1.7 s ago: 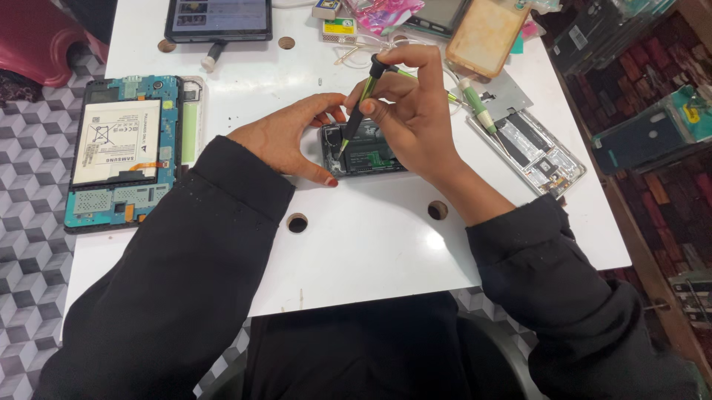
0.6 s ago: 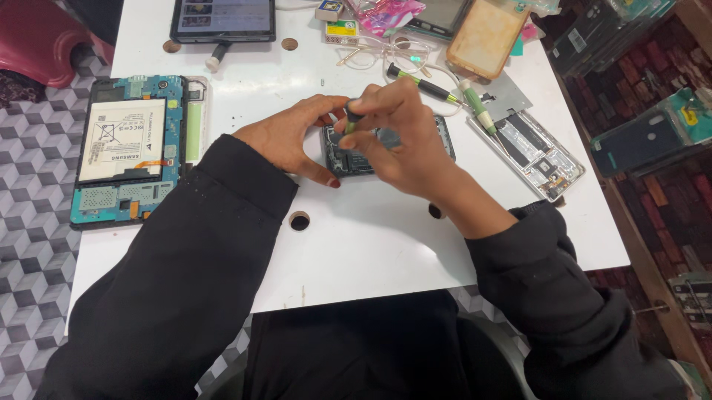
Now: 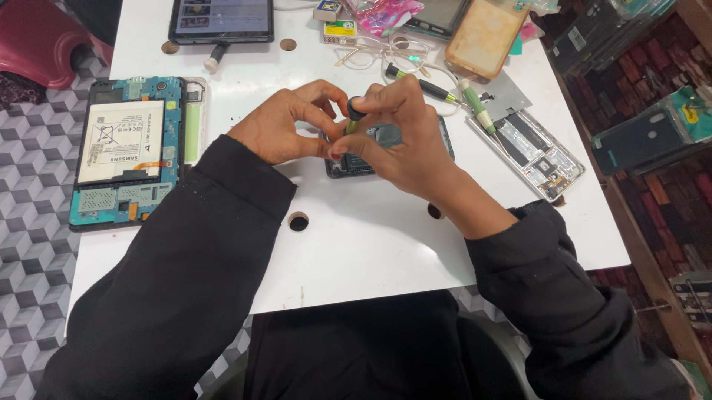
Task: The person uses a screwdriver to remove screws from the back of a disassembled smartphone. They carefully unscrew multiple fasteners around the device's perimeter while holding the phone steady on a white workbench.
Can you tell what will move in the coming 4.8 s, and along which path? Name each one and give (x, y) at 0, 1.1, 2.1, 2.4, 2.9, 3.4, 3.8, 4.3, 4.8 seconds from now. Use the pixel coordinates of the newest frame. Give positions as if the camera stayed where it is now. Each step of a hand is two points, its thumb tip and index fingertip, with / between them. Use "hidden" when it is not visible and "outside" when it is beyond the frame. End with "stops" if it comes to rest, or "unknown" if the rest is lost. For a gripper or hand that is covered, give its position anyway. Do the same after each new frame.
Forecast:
black smartphone with its back removed: (384, 146) (386, 145) (385, 144) (383, 144) (385, 143) (383, 144) (385, 145) (388, 142) (364, 156)
left hand: (338, 163)/(346, 147) (341, 161)/(350, 134) (341, 162)/(347, 126) (339, 162)/(354, 116) (341, 161)/(356, 118) (336, 158)/(355, 120) (335, 157)/(355, 109) (339, 163)/(358, 121) (144, 40)/(149, 37)
right hand: (341, 143)/(367, 106) (340, 147)/(365, 96) (336, 144)/(362, 91) (342, 137)/(357, 93) (334, 152)/(361, 88) (344, 145)/(358, 90) (342, 140)/(358, 97) (336, 140)/(364, 85) (332, 135)/(356, 91)

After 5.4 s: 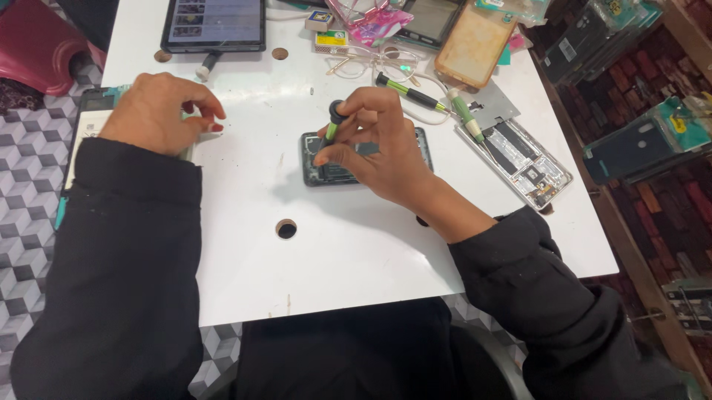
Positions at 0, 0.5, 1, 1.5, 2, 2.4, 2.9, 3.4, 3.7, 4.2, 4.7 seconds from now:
black and green precision screwdriver: (329, 133) (330, 142) (328, 138) (353, 119) (358, 114) (407, 66) (380, 121) (357, 131) (356, 127) (347, 145) (360, 123)
black smartphone with its back removed: (365, 152) (365, 152) (365, 152) (365, 152) (365, 152) (365, 152) (356, 160) (349, 161) (346, 161) (335, 165) (342, 157)
left hand: (212, 127)/(218, 115) (210, 130)/(210, 125) (212, 133)/(215, 128) (225, 107)/(222, 106) (283, 129)/(277, 128) (281, 132)/(287, 127) (302, 143)/(297, 135) (316, 149)/(322, 141) (325, 154)/(332, 144) (314, 145)/(322, 134) (325, 153)/(326, 139)
right hand: (320, 153)/(346, 110) (324, 152)/(350, 122) (323, 150)/(351, 116) (344, 126)/(374, 100) (351, 121)/(376, 96) (393, 76)/(410, 31) (355, 193)/(348, 96) (339, 139)/(342, 129) (345, 134)/(345, 123) (330, 157)/(329, 141) (347, 130)/(349, 123)

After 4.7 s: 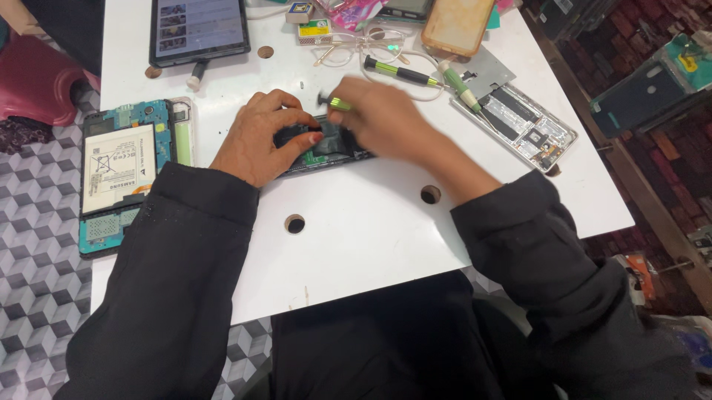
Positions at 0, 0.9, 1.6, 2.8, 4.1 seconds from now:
black and green precision screwdriver: (345, 107) (379, 81) (363, 108) (363, 110) (361, 114)
left hand: (314, 143)/(314, 128) (316, 163)/(305, 134) (314, 162)/(304, 133) (318, 163)/(307, 132) (320, 179)/(306, 134)
right hand: (333, 116)/(334, 109) (364, 97)/(367, 94) (348, 120)/(354, 84) (350, 124)/(348, 92) (350, 127)/(350, 106)

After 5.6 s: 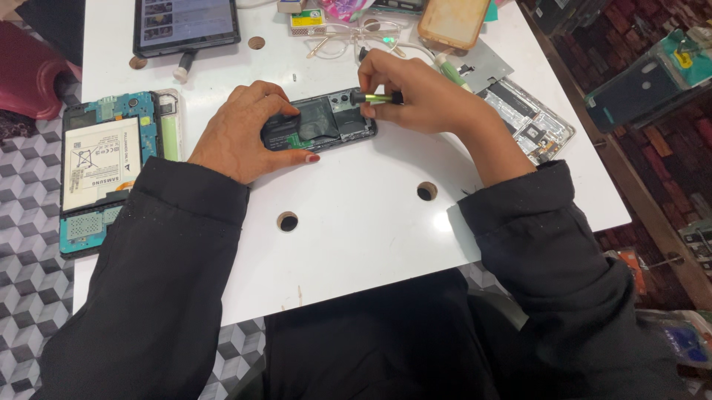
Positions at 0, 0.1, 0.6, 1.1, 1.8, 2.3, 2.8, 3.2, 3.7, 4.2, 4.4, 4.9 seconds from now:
black and green precision screwdriver: (382, 99) (381, 82) (390, 61) (383, 63) (380, 63) (385, 59) (388, 64) (385, 61) (385, 70) (378, 66) (381, 66) (384, 66)
right hand: (367, 116)/(372, 89) (369, 95)/(370, 75) (390, 41)/outside (388, 41)/(403, 14) (383, 49)/(398, 21) (387, 40)/(400, 10) (382, 45)/(405, 12) (379, 52)/(400, 20) (391, 57)/(408, 38) (383, 65)/(398, 34) (375, 62)/(397, 23) (377, 58)/(406, 26)

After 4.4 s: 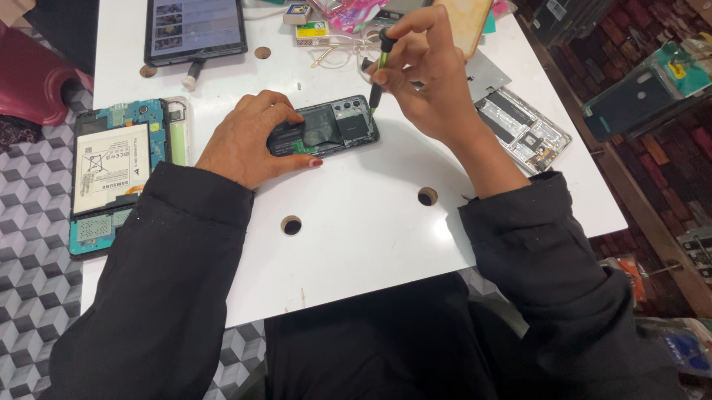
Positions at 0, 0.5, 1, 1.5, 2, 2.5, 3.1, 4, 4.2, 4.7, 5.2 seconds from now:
black and green precision screwdriver: (380, 73) (383, 73) (387, 72) (388, 70) (389, 71) (389, 70) (383, 74) (381, 81) (381, 77) (394, 55) (369, 67)
left hand: (315, 168)/(296, 125) (314, 167)/(296, 122) (315, 167)/(297, 122) (314, 169)/(297, 123) (314, 169)/(296, 123) (315, 168)/(295, 122) (198, 111)/(192, 105) (214, 126)/(217, 129) (215, 126)/(220, 119) (251, 99)/(251, 99) (344, 143)/(341, 139)
right hand: (374, 69)/(396, 32) (376, 66)/(404, 34) (375, 62)/(404, 29) (378, 61)/(407, 29) (382, 56)/(410, 34) (382, 56)/(411, 34) (375, 67)/(402, 39) (378, 66)/(401, 46) (366, 80)/(399, 43) (383, 49)/(417, 11) (359, 65)/(382, 19)

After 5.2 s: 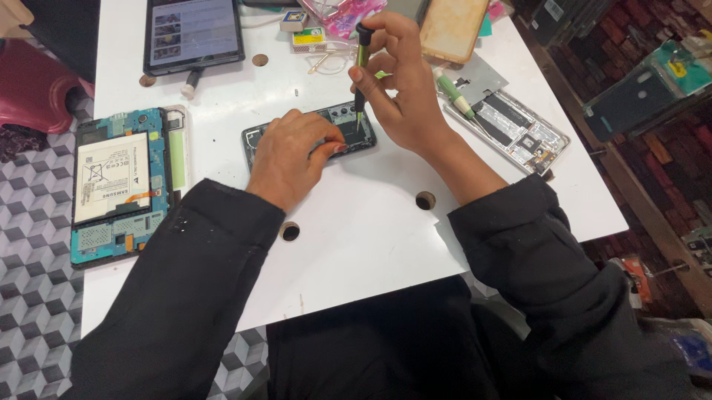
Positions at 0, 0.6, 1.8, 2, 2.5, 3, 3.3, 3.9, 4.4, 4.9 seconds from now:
black and green precision screwdriver: (360, 73) (361, 72) (373, 54) (357, 105) (357, 118) (344, 124) (343, 115) (356, 114) (358, 132) (362, 131)
left hand: (338, 148)/(334, 145) (340, 147)/(346, 144) (341, 132)/(330, 133) (320, 110)/(320, 117) (318, 120)/(326, 125) (309, 118)/(322, 121) (316, 114)/(324, 122) (321, 143)/(305, 127) (323, 156)/(306, 132) (315, 152)/(304, 131)
right hand: (351, 71)/(371, 27) (351, 72)/(371, 26) (371, 63)/(373, 19) (328, 133)/(327, 82) (338, 125)/(330, 117) (322, 133)/(314, 111) (334, 126)/(323, 105) (341, 126)/(338, 109) (345, 146)/(334, 131) (351, 146)/(337, 130)

